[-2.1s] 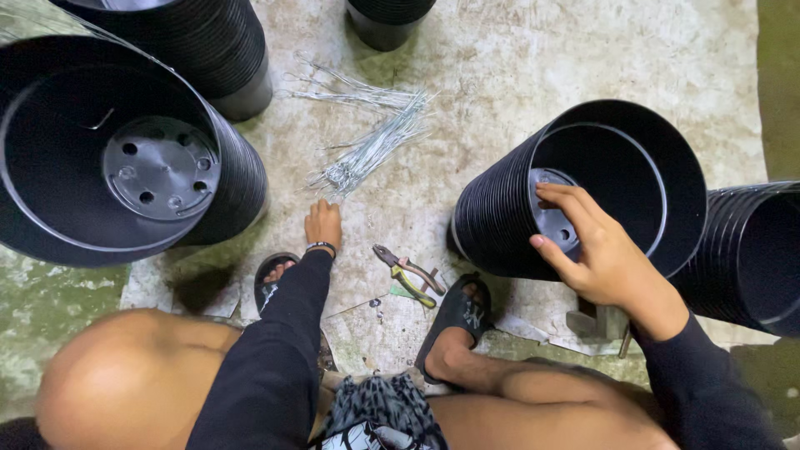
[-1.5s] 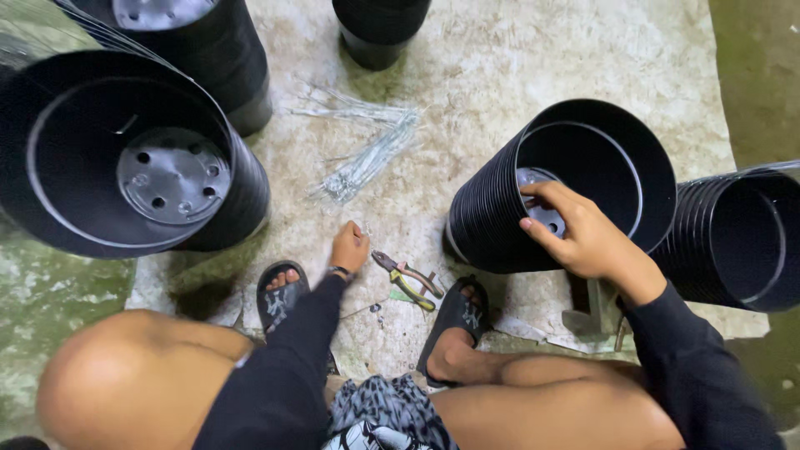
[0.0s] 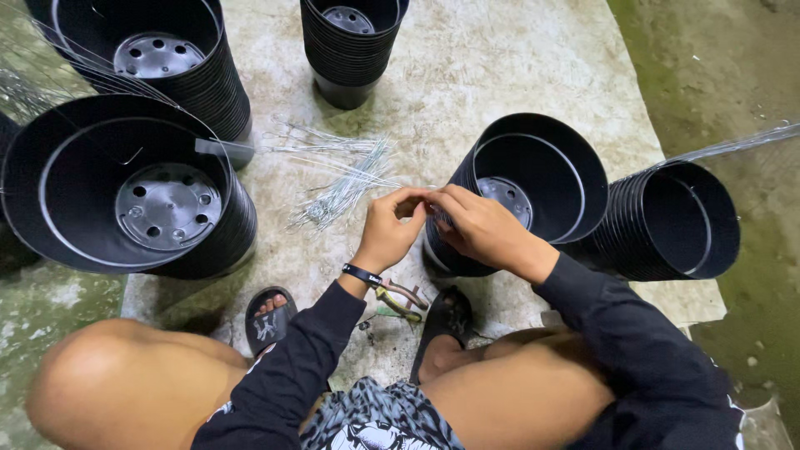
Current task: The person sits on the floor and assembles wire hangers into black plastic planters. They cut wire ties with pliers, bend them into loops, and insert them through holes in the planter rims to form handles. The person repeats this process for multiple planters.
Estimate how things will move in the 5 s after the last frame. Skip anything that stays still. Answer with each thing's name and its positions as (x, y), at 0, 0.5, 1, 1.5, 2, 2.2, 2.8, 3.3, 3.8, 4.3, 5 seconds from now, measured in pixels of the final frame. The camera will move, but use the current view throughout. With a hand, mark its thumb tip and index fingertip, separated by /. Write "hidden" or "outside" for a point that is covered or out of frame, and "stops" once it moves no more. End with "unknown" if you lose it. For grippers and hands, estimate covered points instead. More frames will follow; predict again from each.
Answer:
three-strand wire hanger: (338, 169) (333, 139) (384, 91) (355, 104) (307, 124) (319, 129) (320, 128) (312, 109) (304, 103) (299, 102) (294, 107)
left hand: (424, 205)/(430, 194) (423, 193)/(415, 186) (404, 163)/(401, 150) (360, 158)/(359, 167) (327, 163)/(326, 175) (340, 167)/(339, 178) (342, 170)/(343, 180) (332, 131)/(334, 141) (315, 103)/(317, 111) (300, 92)/(300, 98) (257, 54)/(262, 65)
right hand: (438, 223)/(426, 195) (454, 217)/(453, 198) (415, 211)/(416, 199) (352, 194)/(353, 189) (314, 234)/(322, 223) (321, 225)/(329, 217) (324, 231)/(331, 214) (331, 203)/(340, 211) (354, 189)/(361, 205) (339, 209)/(349, 215) (363, 239)/(373, 237)

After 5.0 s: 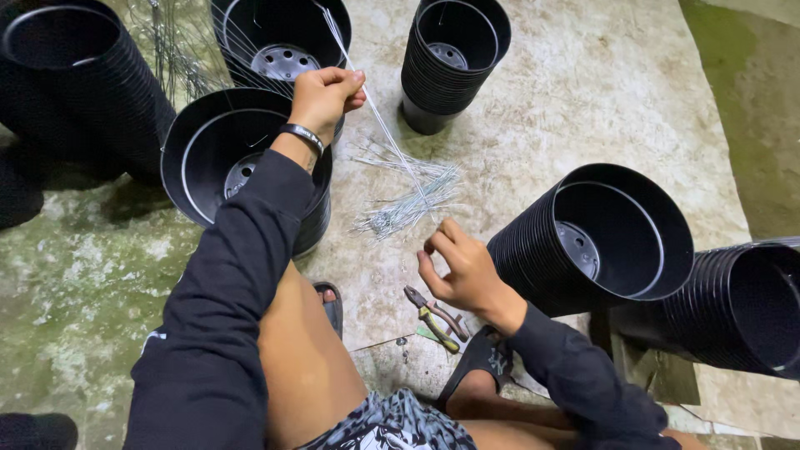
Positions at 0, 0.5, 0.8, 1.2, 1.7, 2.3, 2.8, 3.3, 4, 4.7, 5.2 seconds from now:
three-strand wire hanger: (381, 125) (384, 136) (408, 149) (421, 161) (414, 176) (397, 233) (427, 222) (430, 225) (427, 236) (304, 303) (309, 307)
left hand: (362, 75)/(363, 85) (352, 60)/(355, 69) (352, 51)/(354, 58) (368, 54)/(370, 58) (386, 72)/(384, 77) (453, 182)/(450, 177) (452, 224)/(447, 218) (452, 226)/(449, 219) (445, 237)/(443, 234) (391, 279)/(391, 281) (393, 281)/(393, 282)
right hand: (422, 254)/(431, 254) (425, 288)/(434, 287) (484, 258)/(490, 274) (463, 288)/(477, 293) (442, 324)/(437, 295) (465, 220)/(469, 201) (456, 221)/(460, 216) (459, 220)/(462, 220) (451, 235)/(453, 238) (422, 342)/(432, 310) (414, 327)/(402, 320)

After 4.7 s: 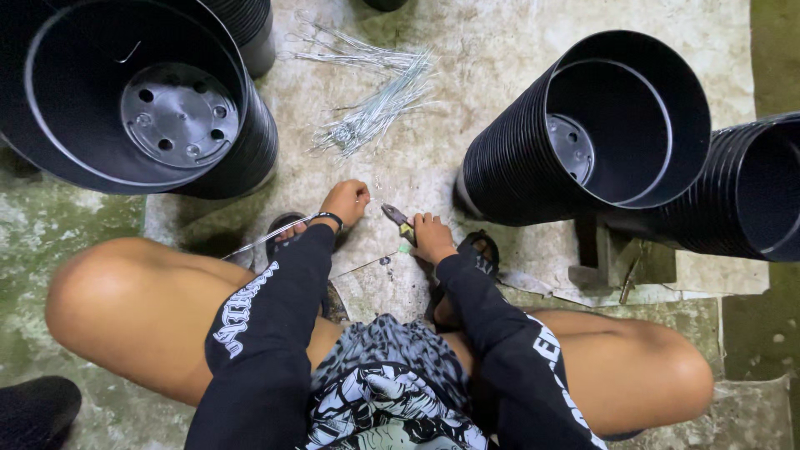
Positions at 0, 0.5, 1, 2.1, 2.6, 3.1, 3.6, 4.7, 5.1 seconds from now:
pliers with yellow-green handles: (404, 226) (407, 230) (392, 228) (388, 223) (388, 223) (393, 223) (394, 222) (397, 220) (406, 217)
three-strand wire hanger: (281, 231) (287, 234) (288, 235) (295, 237) (296, 239) (299, 241) (301, 241) (358, 208) (358, 205)
right hand: (409, 251)/(416, 220) (399, 239)/(387, 234) (386, 241)/(380, 235) (381, 230)/(371, 218) (376, 227)/(375, 219) (375, 235)/(381, 235) (378, 234)/(386, 238) (383, 227)/(389, 227) (400, 228)/(415, 220)

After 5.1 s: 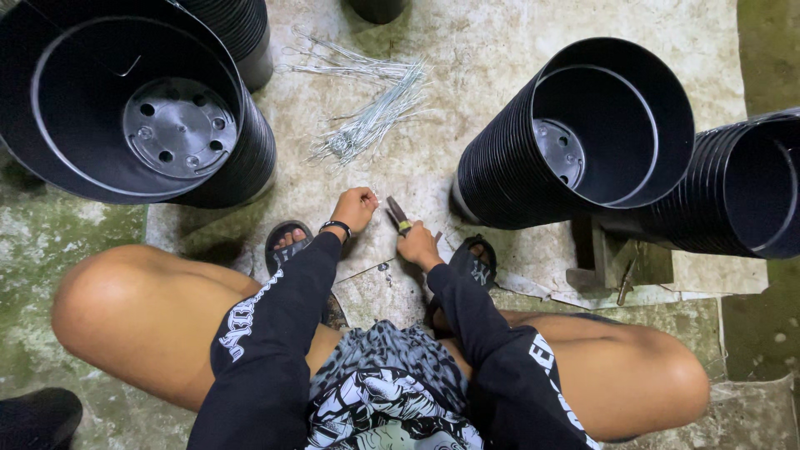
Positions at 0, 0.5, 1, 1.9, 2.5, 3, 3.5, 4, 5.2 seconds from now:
pliers with yellow-green handles: (402, 222) (418, 248) stops
three-strand wire hanger: (356, 212) (307, 240) (307, 240) (304, 241) (299, 234) (312, 232) (311, 236) (307, 244) (306, 236)
left hand: (379, 199)/(377, 200) (385, 203)/(385, 203) (392, 207)/(389, 205) (388, 210)/(384, 211) (389, 228)/(388, 228) (390, 237)/(392, 238) (391, 235)/(392, 236) (389, 233)/(392, 235) (386, 231)/(386, 234)
right hand: (398, 235)/(414, 226) (394, 208)/(390, 204) (392, 206)/(395, 208) (394, 208)/(395, 211) (397, 224)/(391, 238) (395, 236)/(394, 251) (391, 237)/(395, 250) (391, 237)/(395, 247) (385, 234)/(394, 237)

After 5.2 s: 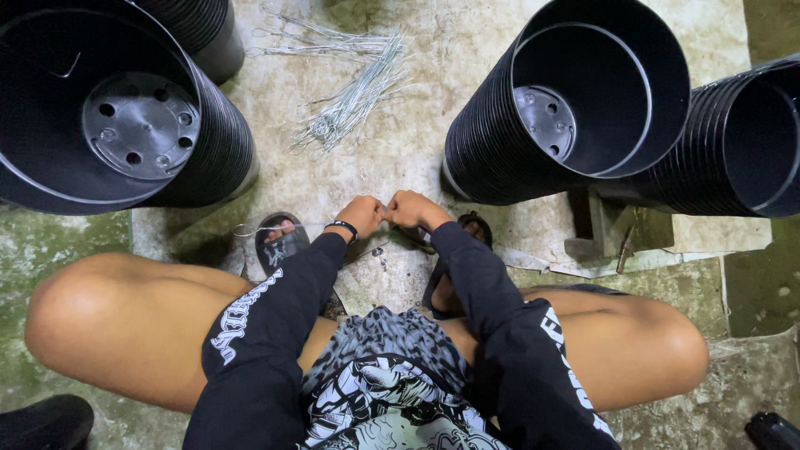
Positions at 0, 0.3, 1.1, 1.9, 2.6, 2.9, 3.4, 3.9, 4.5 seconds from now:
three-strand wire hanger: (300, 225) (380, 213) (412, 215) (379, 161) (345, 157) (362, 168) (367, 160) (368, 162) (375, 155)
left hand: (380, 213)/(380, 216) (379, 211)/(377, 209) (399, 218)/(397, 221) (358, 140)/(356, 144) (323, 129)/(320, 121) (338, 134)/(332, 120) (364, 117)/(358, 112) (363, 118)/(358, 120) (368, 129)/(360, 132)
right hand: (379, 216)/(390, 219) (378, 207)/(390, 206) (427, 200)/(428, 198) (390, 166)/(402, 165) (372, 142)/(362, 129) (354, 155)/(346, 145) (374, 123)/(367, 114) (374, 126)/(369, 122) (388, 138)/(390, 138)

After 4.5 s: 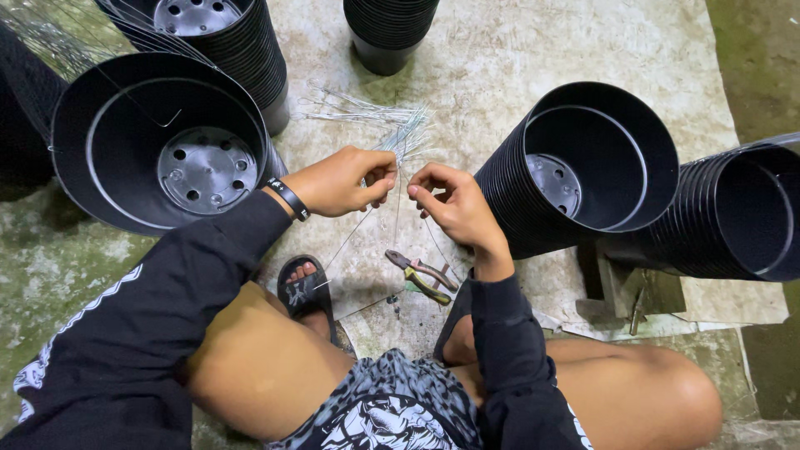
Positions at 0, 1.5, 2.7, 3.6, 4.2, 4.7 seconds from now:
three-strand wire hanger: (398, 206) (381, 177) (352, 156) (435, 175) (488, 143) (546, 127)
left hand: (394, 182)/(386, 185) (381, 135)/(378, 143) (344, 72)/(345, 88) (431, 172)/(448, 151) (417, 174)/(429, 184) (391, 179)/(382, 207)
right hand: (410, 192)/(411, 192) (403, 177)/(397, 168) (477, 234)/(480, 237) (458, 198)/(456, 163) (512, 120)/(506, 131) (630, 91)/(619, 95)

